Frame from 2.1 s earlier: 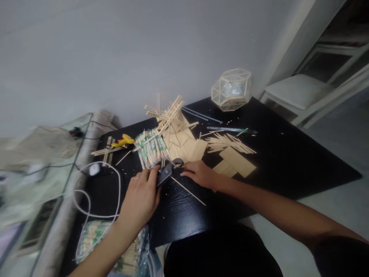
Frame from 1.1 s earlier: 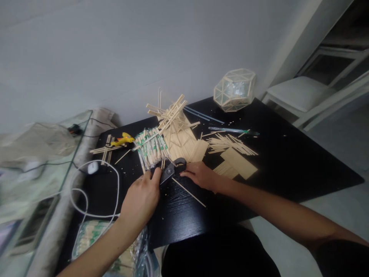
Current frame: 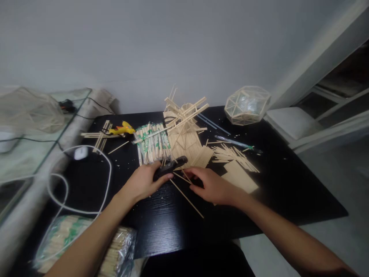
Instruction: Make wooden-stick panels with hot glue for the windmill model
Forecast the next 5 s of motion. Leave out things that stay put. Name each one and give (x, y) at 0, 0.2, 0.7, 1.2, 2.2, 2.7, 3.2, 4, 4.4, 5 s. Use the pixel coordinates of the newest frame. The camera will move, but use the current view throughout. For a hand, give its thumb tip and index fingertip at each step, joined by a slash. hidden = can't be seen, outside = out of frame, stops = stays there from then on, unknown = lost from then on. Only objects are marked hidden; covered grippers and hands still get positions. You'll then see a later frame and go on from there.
black cutting shears: (168, 168) (170, 169) (170, 169) (169, 178) (169, 170) (164, 160) (162, 154) stops
long wooden stick: (187, 199) (187, 199) (187, 199) (187, 199) (187, 199) (187, 199) (187, 199) (187, 199) (187, 199) (182, 191)
short wooden stick: (187, 177) (187, 178) (188, 183) (188, 188) (209, 157) (240, 159) (228, 154) (187, 177) (176, 175) (187, 180)
left hand: (170, 173)/(162, 175) (172, 174)/(164, 177) (172, 174)/(163, 177) (175, 179)/(165, 182) (171, 169)/(156, 181) (163, 161)/(157, 172) (160, 157)/(150, 174) (159, 156)/(151, 173) stops
right hand: (189, 184)/(181, 177) (180, 173)/(177, 174) (177, 168)/(178, 177) (180, 166)/(181, 171) (202, 156)/(207, 162) (224, 150)/(233, 155) (220, 152)/(231, 155) (182, 176)/(181, 171) (177, 178)/(178, 177) (182, 193)/(179, 191)

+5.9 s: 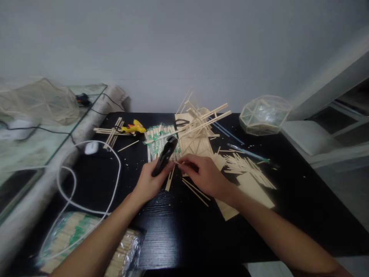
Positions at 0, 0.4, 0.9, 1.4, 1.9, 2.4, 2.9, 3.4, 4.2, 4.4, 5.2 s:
black cutting shears: (165, 155) (172, 159) (172, 161) (174, 161) (173, 162) (172, 164) (173, 164) (174, 162) (174, 164) (172, 163) (171, 158)
long wooden stick: (186, 165) (194, 157) (194, 158) (193, 157) (195, 158) (196, 159) (198, 159) (192, 159) (206, 160) (209, 161) (222, 161)
left hand: (172, 164)/(169, 171) (170, 165)/(169, 163) (171, 167)/(169, 168) (169, 170)/(164, 173) (169, 170)/(168, 172) (168, 170)/(169, 172) (168, 171)/(166, 175) (166, 170)/(163, 172) (164, 172)/(163, 170) (164, 170)/(163, 168) (169, 165)/(165, 168)
right hand: (178, 165)/(176, 167) (185, 158)/(182, 160) (185, 158)/(185, 166) (184, 157)/(187, 167) (184, 158)/(192, 171) (184, 160)/(194, 173) (186, 160)/(188, 171) (187, 166)/(194, 173) (184, 166)/(183, 168) (207, 159)/(203, 160) (209, 144)/(207, 150)

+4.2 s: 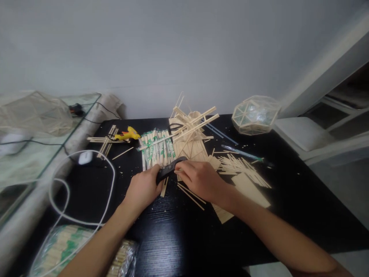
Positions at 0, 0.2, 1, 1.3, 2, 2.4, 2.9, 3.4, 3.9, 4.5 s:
black cutting shears: (168, 169) (167, 168) (164, 163) (157, 160) (164, 163) (164, 164) (164, 164) (165, 164) (159, 159) (136, 157)
long wooden stick: (198, 164) (201, 164) (212, 164) (182, 158) (183, 160) (184, 161) (183, 161) (184, 161) (181, 161) (175, 164)
left hand: (159, 178)/(158, 176) (158, 176)/(157, 174) (163, 170)/(159, 174) (159, 167)/(155, 172) (160, 173)/(158, 168) (160, 172)/(156, 172) (158, 174)/(154, 176) (160, 172)/(157, 172) (163, 168)/(158, 175) (153, 164)/(159, 165)
right hand: (176, 171)/(176, 172) (199, 162)/(196, 163) (197, 148)/(197, 154) (175, 158)/(170, 156) (172, 163)/(176, 163) (172, 163)/(177, 165) (172, 162)/(176, 165) (171, 164)/(177, 165) (173, 163)/(172, 160) (201, 168)/(208, 170)

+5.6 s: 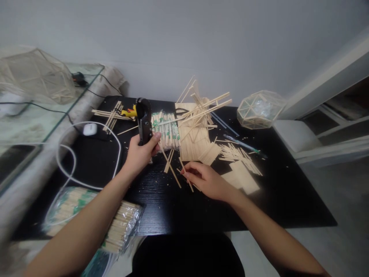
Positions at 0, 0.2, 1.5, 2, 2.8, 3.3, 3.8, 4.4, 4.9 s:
black cutting shears: (144, 127) (143, 126) (172, 165) (165, 174) (167, 174) (137, 170) (156, 181) (157, 183) (155, 177)
long wooden stick: (168, 164) (169, 165) (178, 174) hidden hidden (166, 169) (168, 172) (168, 173) (167, 167)
left hand: (163, 132)/(158, 140) (163, 131)/(157, 143) (175, 170)/(176, 163) (171, 177)/(171, 173) (174, 177)/(173, 172) (138, 179)/(135, 168) (146, 189)/(149, 174) (137, 189)/(143, 189) (137, 182)/(145, 175)
right hand: (185, 173)/(182, 173) (184, 173)/(181, 164) (174, 176)/(173, 178) (172, 181)/(170, 182) (172, 181)/(171, 184) (171, 181)/(168, 182) (171, 182)/(168, 180) (171, 182)/(171, 184) (174, 180)/(174, 181)

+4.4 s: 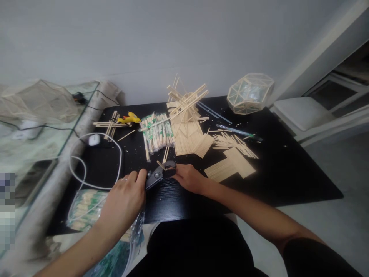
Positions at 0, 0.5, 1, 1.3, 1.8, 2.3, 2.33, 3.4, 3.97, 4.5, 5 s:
black cutting shears: (154, 178) (152, 173) (168, 150) (171, 154) (172, 155) (173, 157) (173, 157) (171, 163) (169, 155) stops
long wooden stick: (164, 168) (161, 163) (185, 156) (182, 158) (179, 152) (179, 153) (179, 153) (186, 169) (192, 166) (224, 139) (233, 144)
short wooden stick: hidden hidden (188, 163) (187, 165) hidden hidden hidden (187, 172) (193, 170) (225, 142) (231, 143)
left hand: (136, 185)/(142, 184) (136, 179)/(143, 172) (169, 154)/(161, 155) (171, 156)/(163, 163) (172, 158)/(163, 166) (173, 161)/(165, 165) (173, 161)/(166, 165) (178, 165)/(166, 171) (172, 157)/(158, 167) (170, 154)/(161, 167) (170, 155)/(161, 167)
right hand: (167, 175)/(168, 178) (169, 173)/(170, 174) (187, 166)/(186, 167) (182, 155)/(179, 159) (179, 154)/(179, 162) (179, 156)/(181, 166) (180, 156)/(181, 166) (177, 153)/(180, 156) (184, 149)/(187, 150) (213, 136)/(222, 143) (215, 136)/(224, 142)

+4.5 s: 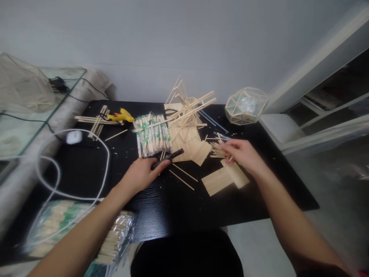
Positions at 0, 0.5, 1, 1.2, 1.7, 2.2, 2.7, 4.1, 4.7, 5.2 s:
black cutting shears: (165, 159) (165, 159) (163, 152) (160, 150) (161, 149) (160, 147) (159, 147) (136, 173) (133, 178) (133, 178)
long wooden stick: (225, 149) (231, 154) hidden hidden hidden hidden hidden hidden hidden hidden
short wooden stick: (227, 152) (230, 153) (215, 165) (202, 168) (176, 174) (175, 177) (176, 186) (175, 191) stops
short wooden stick: (182, 180) (182, 180) (182, 180) (182, 180) (175, 175) (174, 178) (175, 187) (174, 192) stops
left hand: (168, 161)/(156, 174) (168, 161)/(155, 175) (165, 156)/(155, 170) (162, 153)/(155, 168) (162, 153)/(155, 167) (161, 153)/(152, 166) (160, 152)/(154, 158) (138, 179)/(126, 176) (123, 125)/(118, 119) (125, 116)/(118, 113)
right hand: (215, 145)/(222, 152) (214, 144)/(223, 151) (205, 162)/(207, 159) (180, 168)/(181, 166) (181, 178)/(182, 170) (177, 186)/(176, 184) (185, 208)/(168, 177) (179, 215)/(166, 187) stops

